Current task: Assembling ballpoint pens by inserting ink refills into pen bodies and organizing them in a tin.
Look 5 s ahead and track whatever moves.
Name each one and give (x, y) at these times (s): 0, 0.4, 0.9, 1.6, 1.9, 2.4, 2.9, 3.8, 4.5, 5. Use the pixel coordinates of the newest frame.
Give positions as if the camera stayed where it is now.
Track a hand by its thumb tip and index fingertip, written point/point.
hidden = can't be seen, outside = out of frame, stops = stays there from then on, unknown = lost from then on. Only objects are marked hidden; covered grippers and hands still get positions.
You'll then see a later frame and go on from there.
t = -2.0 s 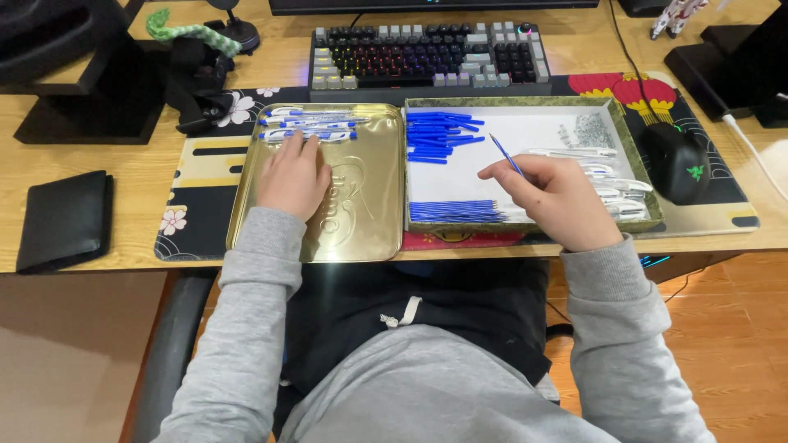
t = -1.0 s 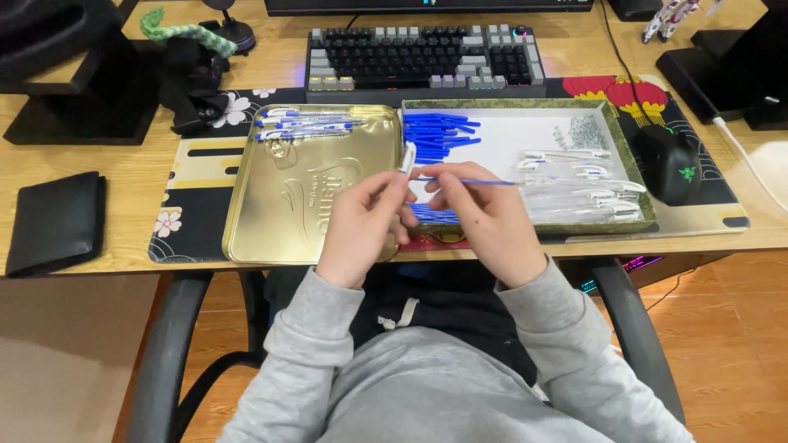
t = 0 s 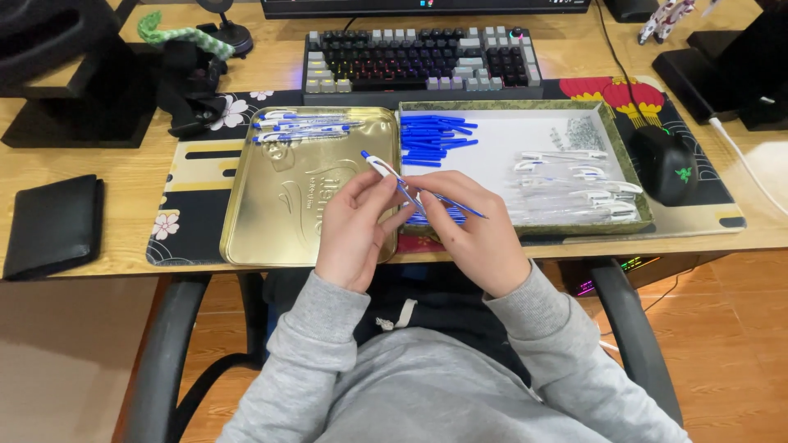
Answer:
thin blue ink refill: (446, 199) (472, 177) (496, 167) (540, 147) (516, 129) (483, 113) (431, 97) (434, 149) (456, 185) (512, 106)
clear pen with white clip: (400, 185) (420, 202) (436, 222) (447, 245) (447, 252) (407, 225) (412, 228) (409, 212) (394, 186) (452, 133)
blue pen plunger: (367, 156) (398, 155) (423, 167) (475, 182) (461, 154) (452, 140) (421, 120) hidden hidden hidden
left hand: (396, 178)/(395, 170) (420, 187)/(408, 169) (439, 202)/(435, 184) (456, 231)/(462, 221) (457, 234)/(466, 229) (411, 200)/(420, 197) (416, 204)/(427, 203) (404, 189)/(404, 170) (370, 174)/(357, 151) (407, 188)/(409, 184)
right hand: (426, 190)/(405, 177) (440, 180)/(421, 182) (476, 155)/(456, 187) (488, 155)/(471, 159) (477, 145)/(478, 144) (464, 138)/(463, 131) (435, 121)/(433, 118) (424, 171)/(422, 177) (433, 216)/(416, 185) (460, 122)/(453, 116)

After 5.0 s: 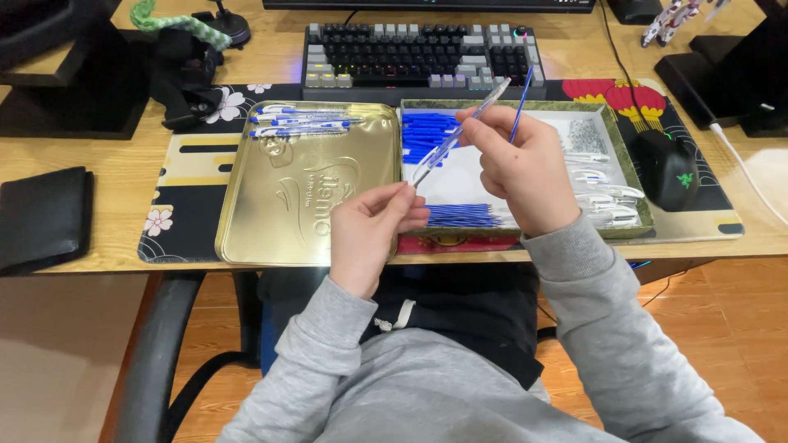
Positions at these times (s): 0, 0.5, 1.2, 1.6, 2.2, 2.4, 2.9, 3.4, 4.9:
thin blue ink refill: (521, 107) (669, 54) (615, 76) (611, 104) (619, 118) (633, 146) (614, 183) (623, 159) (569, 124)
clear pen with white clip: (458, 133) (593, 67) (594, 106) (613, 122) (625, 132) (592, 172) (581, 196) hidden hidden
thin blue ink refill: (446, 148) (450, 150) (454, 196) (452, 208) (454, 207) (455, 206) (449, 208) hidden hidden
left hand: (410, 189)/(412, 184) (408, 192)/(413, 187) (413, 203)/(415, 204) (415, 214)/(416, 212) (415, 214)/(422, 209) (414, 211)/(421, 206) (397, 205)/(406, 203) (276, 187)/(254, 168) (306, 160)/(304, 157)
right hand: (468, 122)/(459, 115) (601, 49)/(600, 66) (560, 93)/(567, 105) (598, 124)/(608, 149) (613, 137)/(624, 164) (620, 164)/(617, 162) (597, 207)/(592, 198) (601, 168)/(596, 178) (554, 140)/(533, 146)

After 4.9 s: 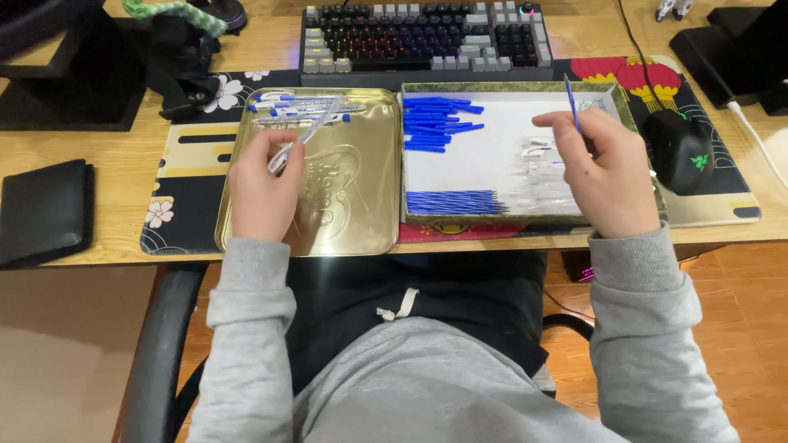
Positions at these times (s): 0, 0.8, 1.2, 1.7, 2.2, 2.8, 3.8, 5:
thin blue ink refill: (573, 106) (490, 199) (487, 171) (495, 163) (482, 166) (530, 144) (446, 133) (410, 125)
clear pen with white clip: (304, 135) (408, 168) (422, 176) (425, 199) (427, 215) (445, 262) (435, 256) (432, 255)
blue pen plunger: hidden (364, 156) (395, 165) (410, 156) (449, 165) (476, 152) (432, 158) (417, 142)
left hand: (301, 149)/(299, 146) (407, 172)/(413, 154) (424, 180)/(421, 170) (440, 193)/(430, 169) (449, 203)/(442, 193) (475, 242)/(477, 231) (464, 235)/(468, 228) (459, 236)/(465, 229)
right hand: (557, 123)/(535, 130) (442, 186)/(422, 173) (456, 168)/(431, 168) (481, 150)/(443, 170) (445, 173)/(432, 169) (492, 158)/(492, 141) (444, 154)/(442, 152) (426, 146)/(425, 139)

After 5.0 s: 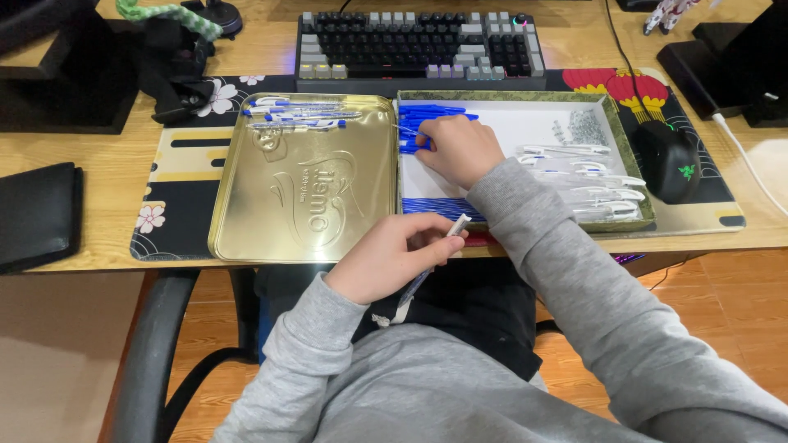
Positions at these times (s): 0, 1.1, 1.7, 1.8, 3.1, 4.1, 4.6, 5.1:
thin blue ink refill: (409, 130) (463, 177) (552, 109) (602, 74) (609, 98) (623, 166) (625, 160) (610, 142)
clear pen with white clip: (433, 261) (416, 197) (490, 133) (529, 102) (613, 116) (584, 184) (578, 183) hidden
thin blue ink refill: hidden hidden (473, 153) (460, 163) (450, 200) stops
left hand: (460, 242)/(466, 235) (390, 180)/(394, 157) (428, 201)/(435, 202) (428, 200)/(435, 200) (419, 214)/(425, 216) (408, 209)/(414, 210) (295, 167)/(297, 165) (283, 162)/(255, 144)
right hand: (425, 152)/(424, 145) (449, 175)/(438, 179) (500, 119)/(487, 116) (537, 86)/(523, 87) (601, 118)/(618, 138) (598, 187)/(601, 186) (602, 181)/(600, 176) (583, 150)/(575, 152)

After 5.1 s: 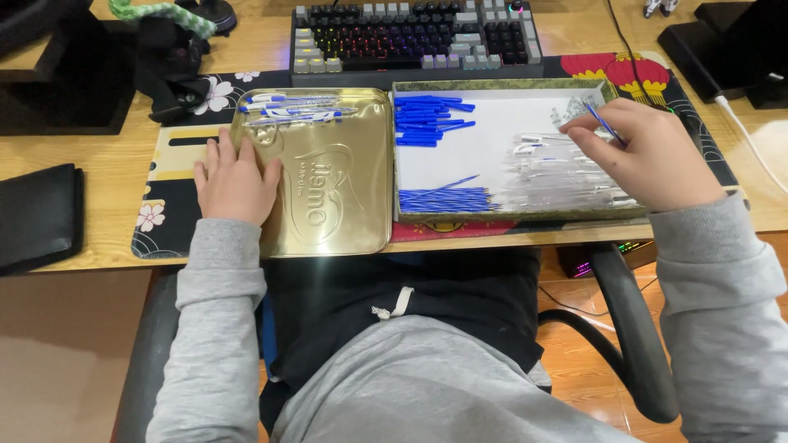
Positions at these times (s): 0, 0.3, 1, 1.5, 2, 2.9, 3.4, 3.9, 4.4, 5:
thin blue ink refill: (603, 123) (607, 130) (583, 114) (500, 146) (461, 179) (473, 162) (478, 143) (543, 124) (501, 74) (440, 70)
clear pen with white clip: (295, 118) (295, 118) (306, 145) (371, 156) (400, 194) (427, 188) (427, 208) (449, 237) (448, 245) (440, 239)
blue pen plunger: hidden hidden hidden hidden hidden (410, 149) (440, 152) (478, 164) (453, 97) (420, 97)
left hand: (276, 155)/(249, 138) (291, 153)/(277, 123) (309, 147)/(299, 139) (373, 164)/(370, 139) (400, 167)/(405, 159) (426, 188)/(418, 164) (443, 197)/(427, 182) (459, 225)/(460, 210) (460, 232)/(464, 220) (454, 231)/(460, 222)
right hand: (577, 133)/(568, 135) (575, 137)/(571, 144) (552, 121)/(535, 130) (481, 136)/(453, 156) (431, 167)/(410, 160) (459, 146)/(428, 170) (471, 138)/(441, 141) (498, 129)/(472, 141) (466, 100)/(473, 92) (434, 98)/(433, 102)

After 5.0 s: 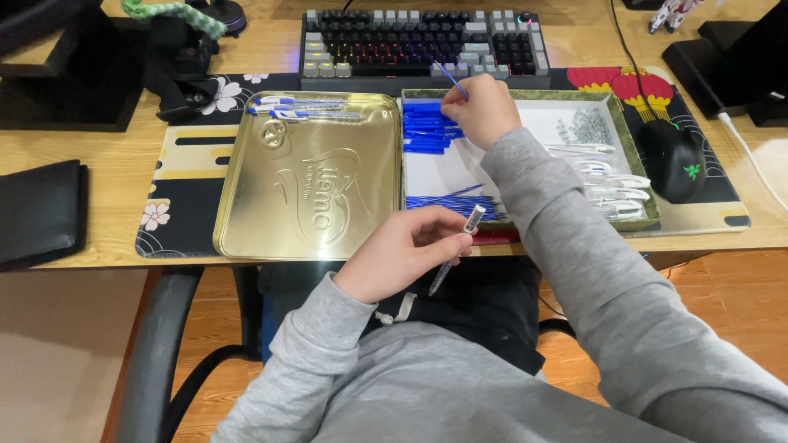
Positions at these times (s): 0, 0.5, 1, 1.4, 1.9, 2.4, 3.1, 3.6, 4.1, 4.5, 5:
thin blue ink refill: (452, 80) (481, 82) (488, 141) (511, 166) (551, 132) (729, 98) (650, 96) (623, 105) (618, 110) (608, 152) (607, 170)
clear pen with white clip: (456, 250) (462, 255) (447, 236) (432, 183) (492, 144) (676, 77) (623, 105) (623, 110) (621, 113) (582, 177) (579, 192)
thin blue ink refill: hidden hidden hidden hidden (477, 160) (485, 161) (467, 200) (460, 206) (458, 197) (460, 199) hidden
left hand: (467, 241)/(472, 232) (468, 242)/(476, 233) (436, 210)/(437, 164) (399, 178)/(395, 157) (436, 197)/(440, 189) (437, 200)/(444, 202) (429, 210)/(428, 207) (425, 212)/(425, 215) (449, 231)/(446, 212) (448, 234)/(451, 208) (302, 170)/(298, 151)
right hand: (445, 107)/(444, 111) (462, 96)/(452, 113) (464, 151)/(451, 162) (479, 201)/(459, 184) (497, 142)/(484, 134) (678, 75)/(657, 74) (586, 103)/(580, 105) (615, 117)/(628, 142) (608, 118)/(629, 150) (589, 179)/(590, 174) (595, 197)/(587, 194)

